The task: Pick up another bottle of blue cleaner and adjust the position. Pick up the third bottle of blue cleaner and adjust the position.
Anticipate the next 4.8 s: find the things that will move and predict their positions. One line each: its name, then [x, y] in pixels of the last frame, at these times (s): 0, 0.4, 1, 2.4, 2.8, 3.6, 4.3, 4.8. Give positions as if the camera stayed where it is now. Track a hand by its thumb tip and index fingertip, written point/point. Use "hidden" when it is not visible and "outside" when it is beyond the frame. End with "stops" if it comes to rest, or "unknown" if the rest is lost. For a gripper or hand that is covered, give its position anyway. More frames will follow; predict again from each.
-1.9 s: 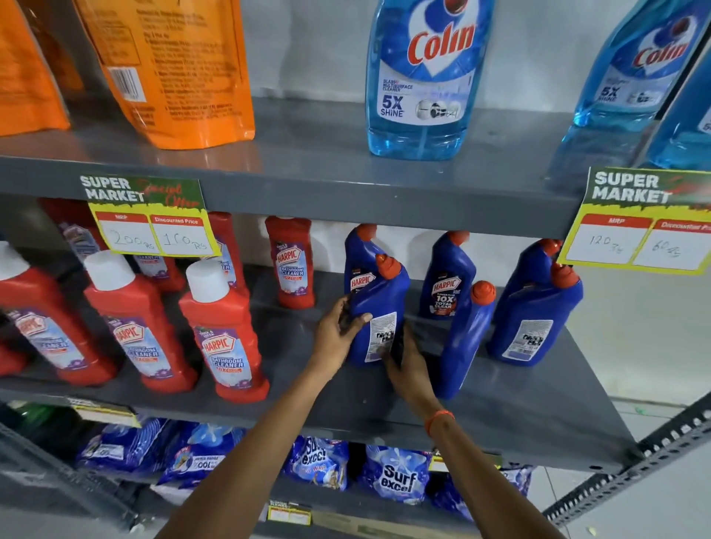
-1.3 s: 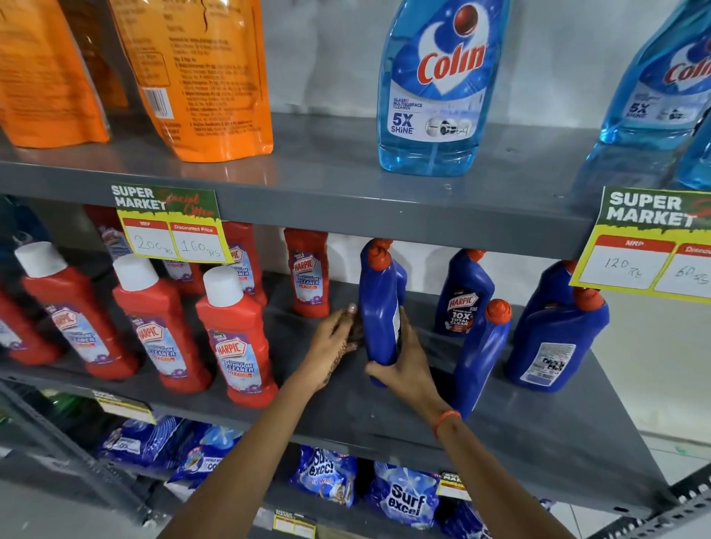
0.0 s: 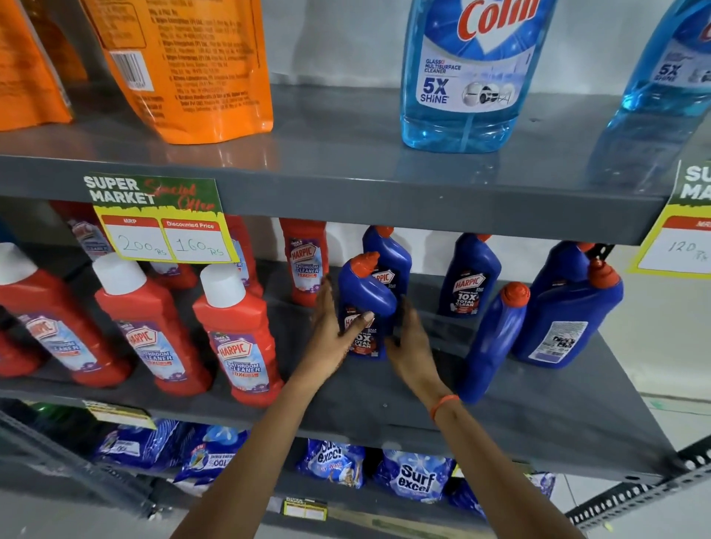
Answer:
blue Harpic bottle with red cap: [493, 342] [493, 342] [493, 329] [469, 333] stops
blue Harpic bottle with red cap: [569, 317] [569, 317] [569, 317] [569, 317] [569, 317] [610, 309] [575, 325] [573, 328]
left hand: [370, 317]/[340, 279] [478, 333]/[447, 289] [506, 325]/[493, 307] [470, 340]/[464, 305] [587, 349]/[555, 282] [629, 301]/[598, 305] [580, 325]/[564, 305] [567, 363]/[553, 338]
right hand: [387, 337]/[396, 297] [505, 351]/[529, 312] [484, 380]/[485, 350] [457, 375]/[470, 339] [559, 358]/[585, 339] [573, 365]/[606, 321] [585, 363]/[581, 324] [583, 365]/[577, 346]

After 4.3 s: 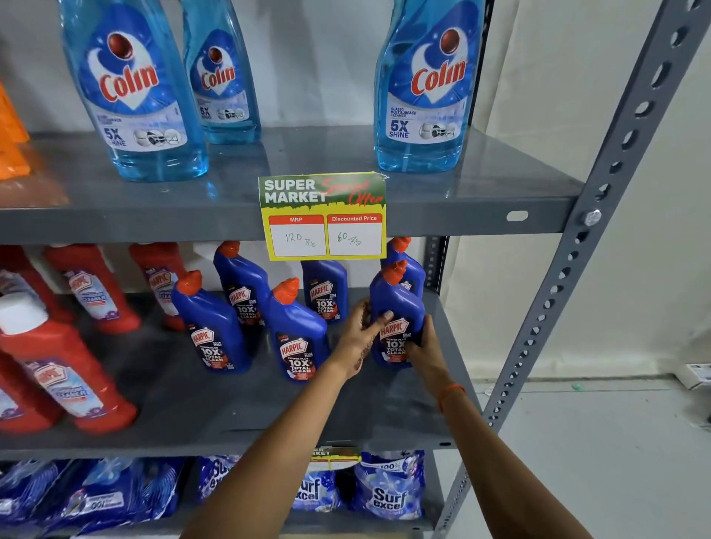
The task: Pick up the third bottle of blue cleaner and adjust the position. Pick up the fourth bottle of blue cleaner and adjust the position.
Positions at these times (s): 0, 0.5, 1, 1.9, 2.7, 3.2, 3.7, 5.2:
blue Harpic bottle with red cap: [211, 327] [211, 327] [211, 327] [211, 327] [211, 327] [211, 327] [211, 327] [219, 372]
blue Harpic bottle with red cap: [295, 335] [295, 335] [295, 335] [295, 335] [319, 353] [320, 370] [313, 378] [313, 378]
blue Harpic bottle with red cap: [397, 317] [403, 320] [422, 358] [423, 369] stops
left hand: [391, 315]/[385, 301] [396, 351]/[390, 331] [411, 394]/[400, 368] [352, 375]/[346, 346] [307, 392]/[302, 376] [309, 412]/[301, 396] [209, 358]/[179, 327] [201, 427]/[194, 403]
right hand: [410, 349]/[408, 316] [415, 352]/[413, 336] [440, 399]/[432, 374] [382, 411]/[410, 365] [330, 387]/[334, 379] [333, 404]/[331, 395] [209, 362]/[220, 330] [223, 435]/[245, 410]

